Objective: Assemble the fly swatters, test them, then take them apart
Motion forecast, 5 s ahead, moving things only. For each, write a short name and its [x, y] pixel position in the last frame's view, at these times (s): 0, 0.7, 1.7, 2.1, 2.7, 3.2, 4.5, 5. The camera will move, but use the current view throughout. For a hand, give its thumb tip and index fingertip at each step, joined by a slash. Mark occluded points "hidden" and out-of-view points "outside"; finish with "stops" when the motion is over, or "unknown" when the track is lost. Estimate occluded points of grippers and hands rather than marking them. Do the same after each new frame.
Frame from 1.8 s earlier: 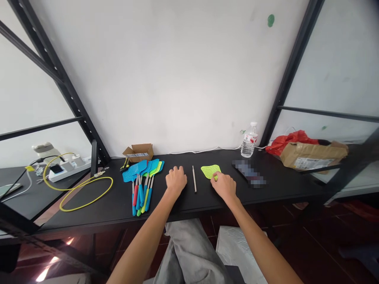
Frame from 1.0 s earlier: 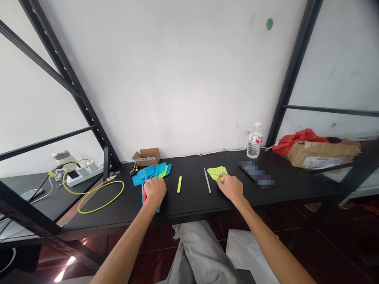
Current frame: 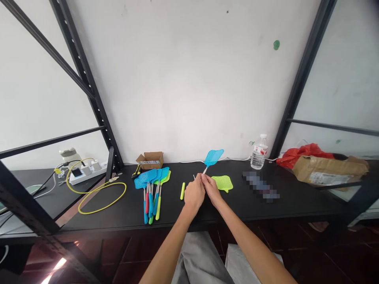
blue swatter head: [214, 157] [232, 153] [224, 162] [226, 162] [215, 169] [210, 167] [229, 174] [229, 174]
blue swatter head: hidden hidden hidden hidden hidden hidden [154, 172] [160, 167]
blue handle grip: hidden [197, 211] [175, 197] [179, 192] [185, 186] stops
metal rod: [205, 170] [217, 176] [250, 202] [247, 202] [238, 207] [246, 215] [202, 190] [203, 192]
left hand: [201, 179]/[201, 177] [212, 184]/[213, 191] [186, 183]/[185, 182] [202, 183]/[200, 179] [206, 176]/[204, 177] [212, 168]/[212, 172] [158, 194]/[153, 197] [156, 188]/[153, 194]
right hand: [203, 175]/[198, 177] [226, 162]/[223, 163] [227, 170]/[231, 177] [228, 169]/[230, 176] [220, 178]/[223, 186] [231, 183]/[229, 189] [203, 183]/[206, 176] [200, 184]/[199, 179]

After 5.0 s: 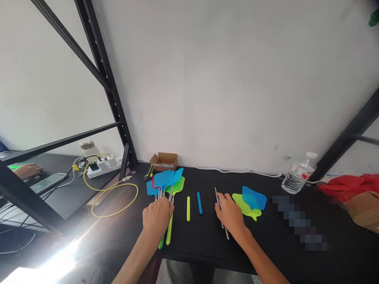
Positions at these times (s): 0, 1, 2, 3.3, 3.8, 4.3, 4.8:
blue swatter head: [175, 177] [227, 167] [237, 194] [245, 189] stops
blue swatter head: hidden [165, 178] [165, 178] [165, 178] [174, 168] [270, 179] [264, 169]
blue handle grip: hidden hidden [168, 217] [163, 208] [168, 223] [258, 219] [208, 210]
metal rod: [237, 239] [237, 239] [237, 239] [237, 239] [218, 191] [213, 196] [213, 196]
metal rod: [222, 214] [228, 211] hidden [232, 227] [248, 204] stops
metal rod: hidden [236, 205] [269, 279] [250, 212] stops
metal rod: hidden hidden hidden hidden [168, 190] [260, 202] [277, 214]
left hand: [169, 203]/[165, 209] [195, 205]/[195, 204] [248, 204]/[254, 216] [168, 207]/[160, 209] [169, 203]/[164, 209] [251, 225]/[254, 242] [209, 219]/[206, 222]
right hand: [219, 204]/[217, 196] [233, 192]/[231, 187] [245, 218]/[243, 238] [222, 199]/[225, 198] [218, 202]/[214, 200] [258, 206]/[254, 215] [274, 200]/[267, 197]

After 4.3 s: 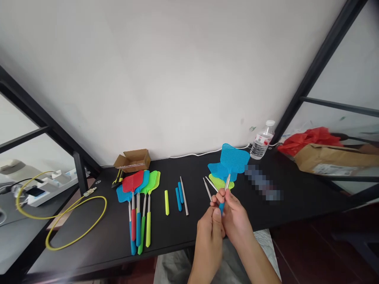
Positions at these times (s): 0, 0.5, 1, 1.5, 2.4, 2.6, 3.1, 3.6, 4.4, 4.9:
blue swatter head: [235, 159] [230, 149] [199, 183] [179, 186] [206, 172] [222, 172] stops
lime swatter head: [153, 181] [153, 181] [153, 181] [153, 181] [153, 181] [153, 181] [157, 177] [195, 165] [208, 173] [192, 186]
blue handle grip: [221, 207] [178, 209] [171, 206] stops
lime handle grip: [148, 229] [148, 229] [148, 229] [148, 229] [148, 229] [148, 225] [147, 216] [189, 209] [174, 202] [175, 205]
metal rod: [227, 185] [243, 189] [225, 243] [213, 227] [195, 205] stops
metal rod: hidden hidden hidden hidden hidden hidden [151, 202] [192, 191] [218, 219] [231, 226]
left hand: [219, 210]/[225, 222] [183, 214]/[183, 214] [189, 212]/[184, 204] [183, 192]/[190, 199] [202, 191]/[201, 191] [166, 204]/[162, 204] [147, 213]/[144, 224] [189, 213]/[191, 211] [176, 208]/[169, 197] [202, 198]/[199, 216]
right hand: [225, 189]/[223, 197] [240, 177]/[235, 175] [208, 202]/[205, 215] [194, 212]/[195, 229] [215, 174]/[215, 177] [229, 171]/[232, 171] [210, 185]/[207, 184] [189, 197]/[184, 207] [210, 193]/[206, 194] [199, 208]/[202, 225]

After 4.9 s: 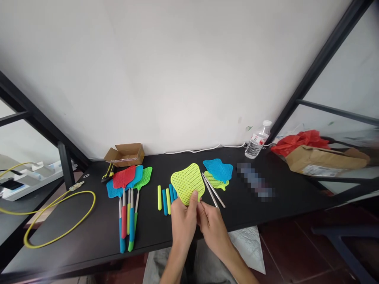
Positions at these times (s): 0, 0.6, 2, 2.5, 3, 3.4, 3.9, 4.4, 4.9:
lime swatter head: [188, 182] [226, 165] [209, 168] stops
blue swatter head: [138, 174] [138, 174] [138, 174] [139, 176] [183, 155] [224, 151] [207, 157] [177, 188] [142, 173]
blue handle grip: [132, 225] [132, 225] hidden hidden [180, 211] [198, 219] [153, 195] [156, 202] [156, 202]
metal rod: [224, 223] [241, 232] [218, 198] hidden hidden hidden hidden hidden hidden
metal rod: hidden hidden hidden hidden [173, 188] [204, 194] [213, 203] [200, 197] [191, 192]
left hand: [198, 195]/[194, 213] [234, 172]/[232, 182] [144, 216]/[141, 214] [132, 217]/[127, 221] [179, 214]/[180, 208] [196, 219]/[203, 222] [154, 200]/[151, 194] [187, 200]/[183, 217] [153, 182]/[151, 198]
right hand: [195, 205]/[197, 222] [231, 186]/[229, 200] [195, 180]/[192, 172] [194, 186]/[192, 175] [180, 192]/[172, 199] [211, 179]/[207, 186] [214, 183]/[210, 180] [189, 209]/[186, 223] [192, 193]/[191, 200]

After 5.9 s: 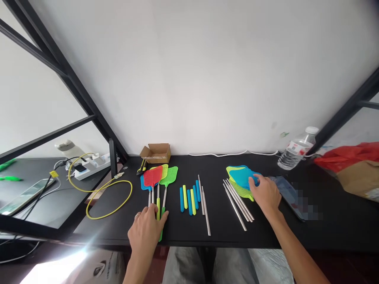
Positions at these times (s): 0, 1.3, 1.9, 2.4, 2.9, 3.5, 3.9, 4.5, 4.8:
blue swatter head: [243, 177] [252, 180] stops
green swatter head: [170, 175] [245, 152] [206, 194] [218, 168] [243, 171] stops
lime swatter head: [163, 171] [163, 171] [163, 171] [163, 171] [163, 171] [168, 168] [214, 167] [235, 163] [232, 163]
green handle grip: [162, 217] [188, 214] [184, 205] stops
lime handle grip: [158, 208] [158, 208] [158, 208] [158, 208] [158, 208] [165, 202] [207, 211] [211, 233] [210, 223]
metal rod: [165, 196] [250, 206] [230, 267] [225, 246] [222, 231] [215, 218] hidden hidden hidden
metal rod: hidden [161, 189] [161, 189] [161, 189] [161, 189] [166, 188] [211, 190] [224, 196] [220, 196]
left hand: [164, 209]/[158, 214] [193, 220]/[192, 217] [216, 208]/[216, 223] [223, 178]/[222, 180] [229, 177]/[224, 174] [168, 200]/[163, 209] [207, 217]/[207, 218] [209, 222]/[215, 234] [210, 224]/[215, 239]
right hand: [253, 178]/[255, 176] [249, 185]/[243, 179] [214, 216]/[213, 234] [219, 197]/[218, 197] [217, 194]/[216, 192] [214, 190]/[210, 186] [207, 189]/[199, 195] [231, 188]/[225, 205] [225, 189]/[219, 204]

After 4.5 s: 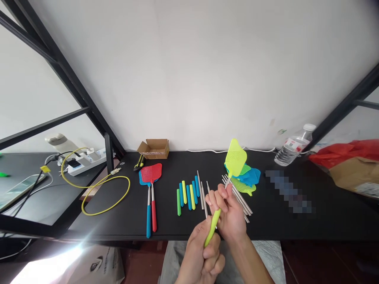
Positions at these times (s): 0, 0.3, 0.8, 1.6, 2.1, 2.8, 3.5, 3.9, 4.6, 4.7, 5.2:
lime swatter head: [235, 158] [232, 158] [257, 155] [209, 173] [209, 175] [216, 165] [246, 165] stops
red swatter head: [152, 173] [152, 173] [152, 173] [152, 173] [152, 173] [152, 173] [152, 173] [157, 169] [230, 160] [229, 160] [227, 157]
lime handle grip: [212, 227] [210, 217] [218, 248] [192, 192] hidden hidden [193, 200] stops
red handle grip: [154, 216] [154, 216] [154, 216] [154, 216] [154, 216] [154, 216] [155, 217] [156, 217] [165, 210] [168, 208] [177, 201]
metal rod: [224, 191] [220, 190] [238, 193] [227, 220] [232, 233] [223, 206] [218, 190] [213, 194] hidden hidden hidden
metal rod: [153, 192] [153, 192] [153, 192] [153, 192] [153, 192] [153, 192] [155, 189] [156, 187] [222, 185] [221, 188] [234, 208]
left hand: [210, 216]/[216, 228] [210, 218]/[215, 233] [210, 227]/[218, 254] [195, 207]/[192, 198] [217, 189]/[212, 204] [219, 174]/[213, 189] [184, 180]/[176, 186] [158, 195]/[153, 202] [223, 205]/[223, 205] [219, 205]/[219, 218] [185, 200]/[179, 195]
right hand: [232, 183]/[225, 199] [226, 183]/[219, 199] [250, 172]/[244, 186] [217, 189]/[213, 201] [215, 196]/[214, 210] [216, 187]/[218, 186] [217, 190]/[217, 185] [217, 190]/[216, 186] [222, 183]/[215, 191] [222, 185]/[215, 194] [235, 178]/[228, 176]

